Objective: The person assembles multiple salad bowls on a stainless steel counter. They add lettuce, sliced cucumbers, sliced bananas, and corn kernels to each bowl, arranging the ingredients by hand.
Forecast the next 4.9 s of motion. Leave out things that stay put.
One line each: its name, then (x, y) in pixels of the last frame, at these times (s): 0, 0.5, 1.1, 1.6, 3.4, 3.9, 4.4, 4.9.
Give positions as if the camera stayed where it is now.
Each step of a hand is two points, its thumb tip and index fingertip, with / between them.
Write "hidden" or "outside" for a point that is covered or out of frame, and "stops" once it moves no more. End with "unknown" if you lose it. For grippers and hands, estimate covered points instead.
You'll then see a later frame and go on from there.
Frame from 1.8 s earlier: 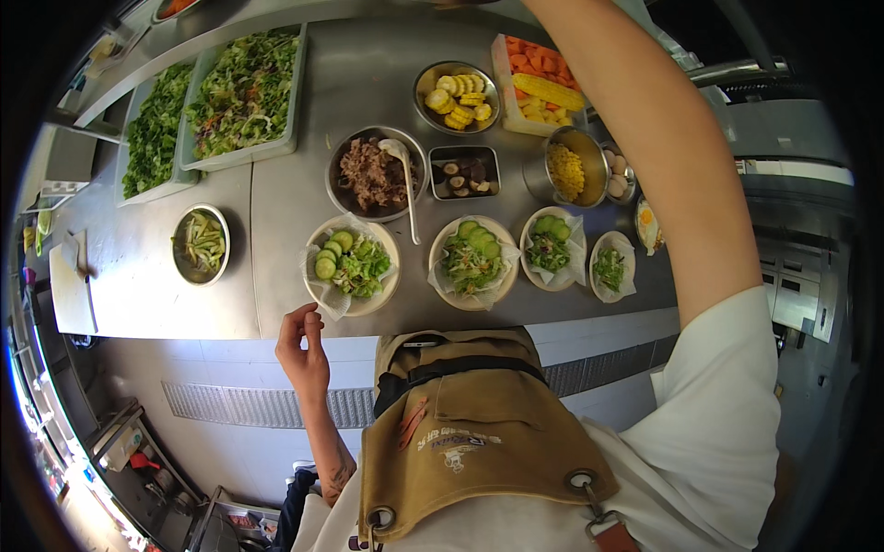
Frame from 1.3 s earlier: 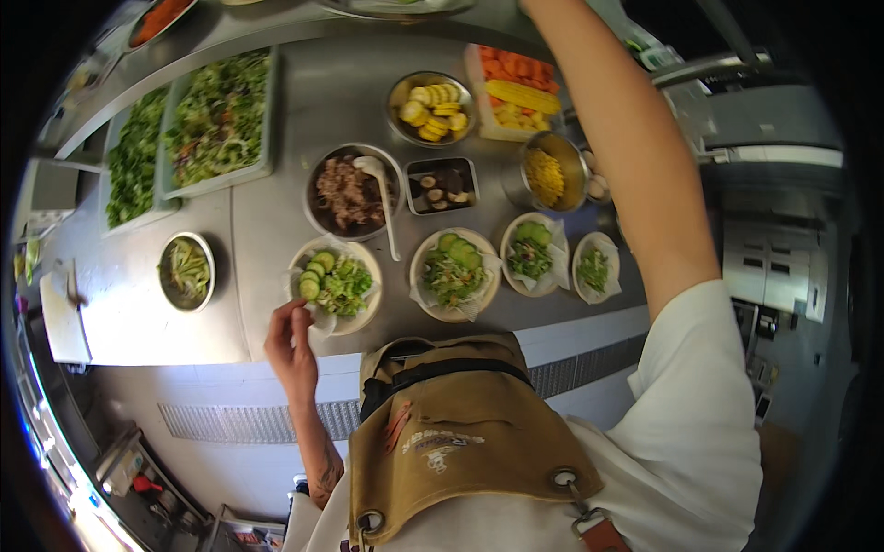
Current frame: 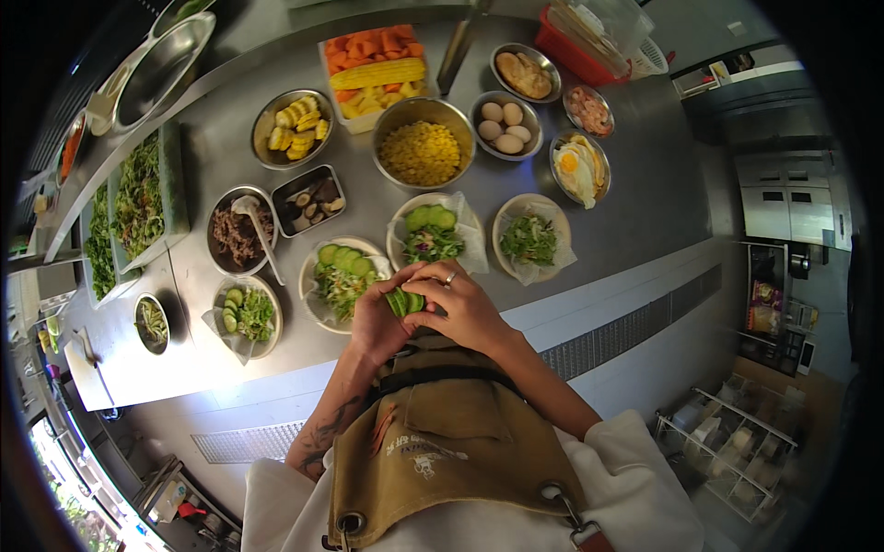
stack of cucumber slices: (403, 301) (484, 280) (369, 344) (254, 369) (298, 339) (290, 331) (289, 334) (314, 319)
left hand: (394, 277)/(423, 262) (468, 259)/(485, 249) (369, 337)/(373, 319) (262, 364)/(259, 351) (292, 333)/(305, 320) (284, 327)/(299, 321) (285, 329)/(300, 321) (310, 322)/(324, 306)
right hand: (413, 320)/(408, 289) (499, 294)/(495, 260) (383, 343)/(375, 332) (268, 369)/(264, 355) (377, 269)/(378, 261) (364, 268)/(367, 255) (370, 263)/(379, 245) (351, 293)/(358, 278)

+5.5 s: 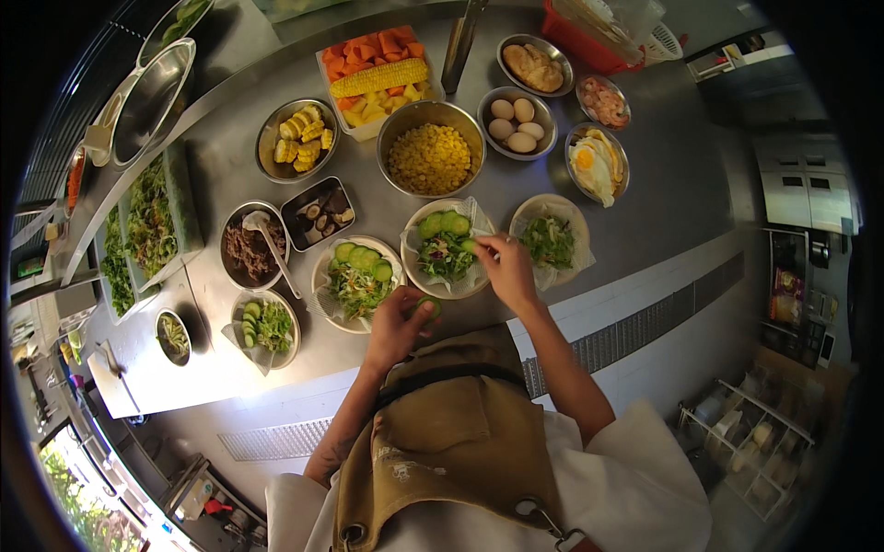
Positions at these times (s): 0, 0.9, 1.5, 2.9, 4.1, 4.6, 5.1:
stack of cucumber slices: (428, 308) (423, 282) (441, 292) (315, 296) (287, 270) (466, 281) (544, 271)
second stack of cucumber slices: hidden hidden hidden hidden (242, 131) (489, 276) (553, 269)
cucumber slice: (470, 246) (466, 227) stops
left hand: (430, 303)/(425, 299) (417, 285)/(421, 283) (427, 300)/(428, 280) (314, 299)/(319, 286) (287, 276)/(290, 251) (466, 286)/(468, 252) (548, 281)/(542, 259)
right hand: (470, 252)/(471, 242) (476, 240)/(471, 230) (449, 295)/(449, 283) outside (264, 145)/(242, 109) (507, 293)/(494, 282) (564, 269)/(560, 257)

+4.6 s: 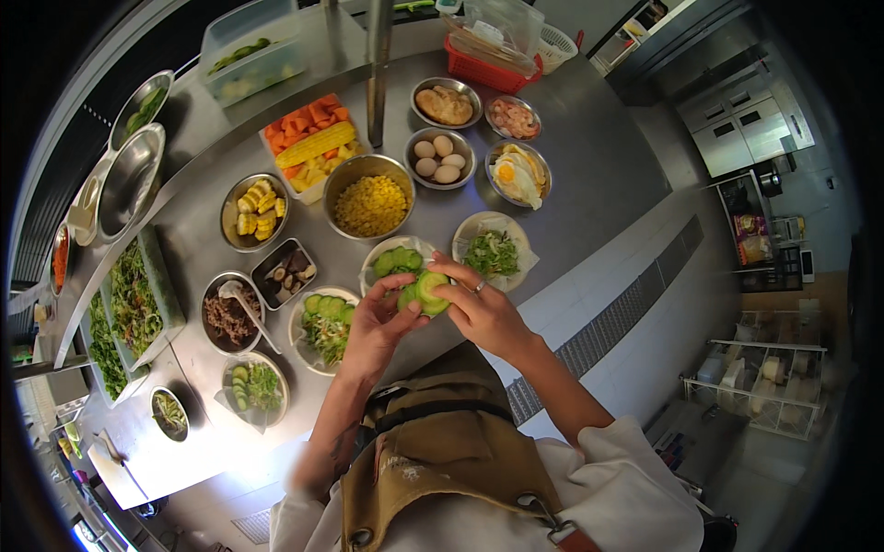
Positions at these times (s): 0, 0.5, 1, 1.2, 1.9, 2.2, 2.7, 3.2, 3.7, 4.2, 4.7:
stack of cucumber slices: (412, 297) (499, 273) (470, 240) (472, 239) (472, 236) (473, 234) (459, 234) stops
second stack of cucumber slices: (432, 290) (502, 273) (474, 240) (475, 240) (471, 240) (472, 239) (469, 239) (487, 246) (479, 238) (476, 237) (468, 233)
left hand: (414, 302)/(410, 275) (496, 289)/(487, 272) (468, 256)/(458, 239) (466, 255)/(460, 239) (454, 256)/(455, 239) (456, 250)/(455, 237) (474, 276)/(468, 266) (489, 253)/(479, 244) (475, 248)/(471, 236) (466, 253)/(467, 230) (460, 251)/(455, 226)
right hand: (452, 300)/(437, 292) (508, 274)/(502, 265) (475, 245)/(472, 235) (478, 245)/(475, 232) (474, 258)/(470, 236) (472, 255)/(469, 234) (473, 253)/(467, 231) (493, 265)/(486, 244) (484, 244)/(483, 235) (481, 240)/(477, 231) (475, 241)/(471, 230)

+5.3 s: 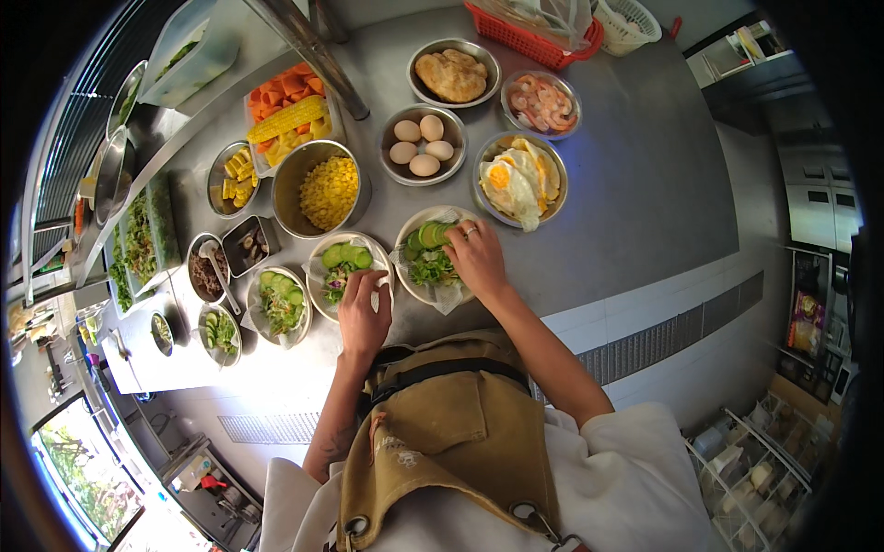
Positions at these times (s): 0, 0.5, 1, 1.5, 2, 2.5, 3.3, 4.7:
corn cob slice: hidden hidden hidden hidden hidden (237, 185) (257, 273) (281, 307)
left hand: (383, 285)/(383, 273) (340, 373)/(337, 363) (322, 360)/(316, 342) (274, 349)/(275, 334) (260, 336)/(260, 325) (253, 337)/(255, 327) (260, 328)/(263, 318) (277, 319)/(276, 312)
right hand: (449, 247)/(449, 234) (529, 291)/(531, 285) (473, 263)/(472, 262) (306, 162)/(314, 153) (242, 185)/(233, 169) (251, 182)/(246, 176) (271, 271)/(279, 263) (245, 185)/(238, 173)

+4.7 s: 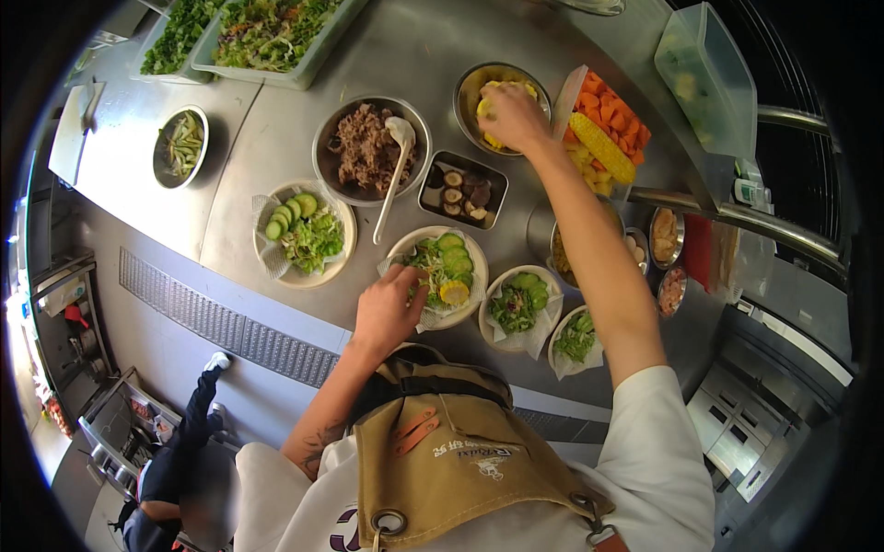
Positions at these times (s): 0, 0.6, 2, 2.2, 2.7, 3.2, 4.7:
corn cob slice: (488, 109) (435, 298) hidden (438, 301) stops
corn cob slice: hidden hidden (441, 296) (420, 305) stops
pair of corn cob slices: hidden hidden hidden hidden (499, 140) (490, 131) (279, 240)
left hand: (423, 290)/(421, 279) (433, 298)/(433, 283) (424, 305)/(426, 285) (414, 311)/(419, 296) (414, 304)/(414, 295) (419, 291)/(419, 278) (282, 238)/(271, 230)
right hand: (483, 117)/(484, 96) (439, 313)/(439, 291) (449, 291)/(457, 276) (423, 314)/(429, 305) (491, 159)/(497, 145) (488, 142)/(493, 126) (520, 133)/(519, 126)

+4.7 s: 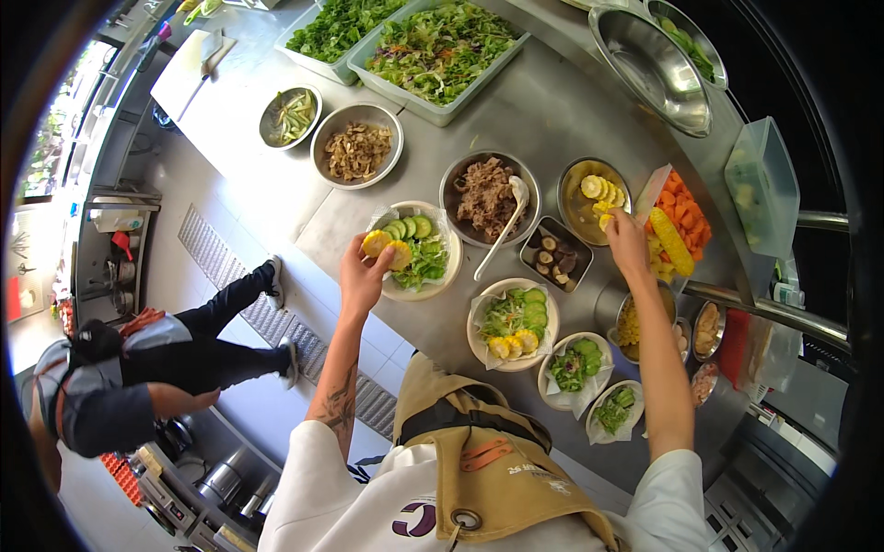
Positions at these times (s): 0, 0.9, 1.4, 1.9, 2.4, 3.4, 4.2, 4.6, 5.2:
pair of corn cob slices: (385, 248) (360, 291) (354, 283) (359, 290) (378, 270) (396, 271) (411, 274) stops
corn cob slice: (606, 221) (388, 250) (385, 258) (390, 249) stops
left hand: (391, 247)/(380, 237) (367, 287)/(359, 279) (361, 282)/(354, 271) (367, 288)/(361, 278) (383, 270)/(379, 261) (382, 286)/(379, 272) (391, 277)/(391, 271) (391, 271)/(394, 267) (410, 300)/(413, 288)
right hand: (611, 218)/(611, 212) (393, 246)/(392, 239) (392, 263)/(390, 252) (393, 248)/(401, 240) (394, 275)/(399, 266) (411, 284)/(416, 270) (563, 426)/(567, 421) (612, 439)/(615, 436) (597, 194)/(602, 182)

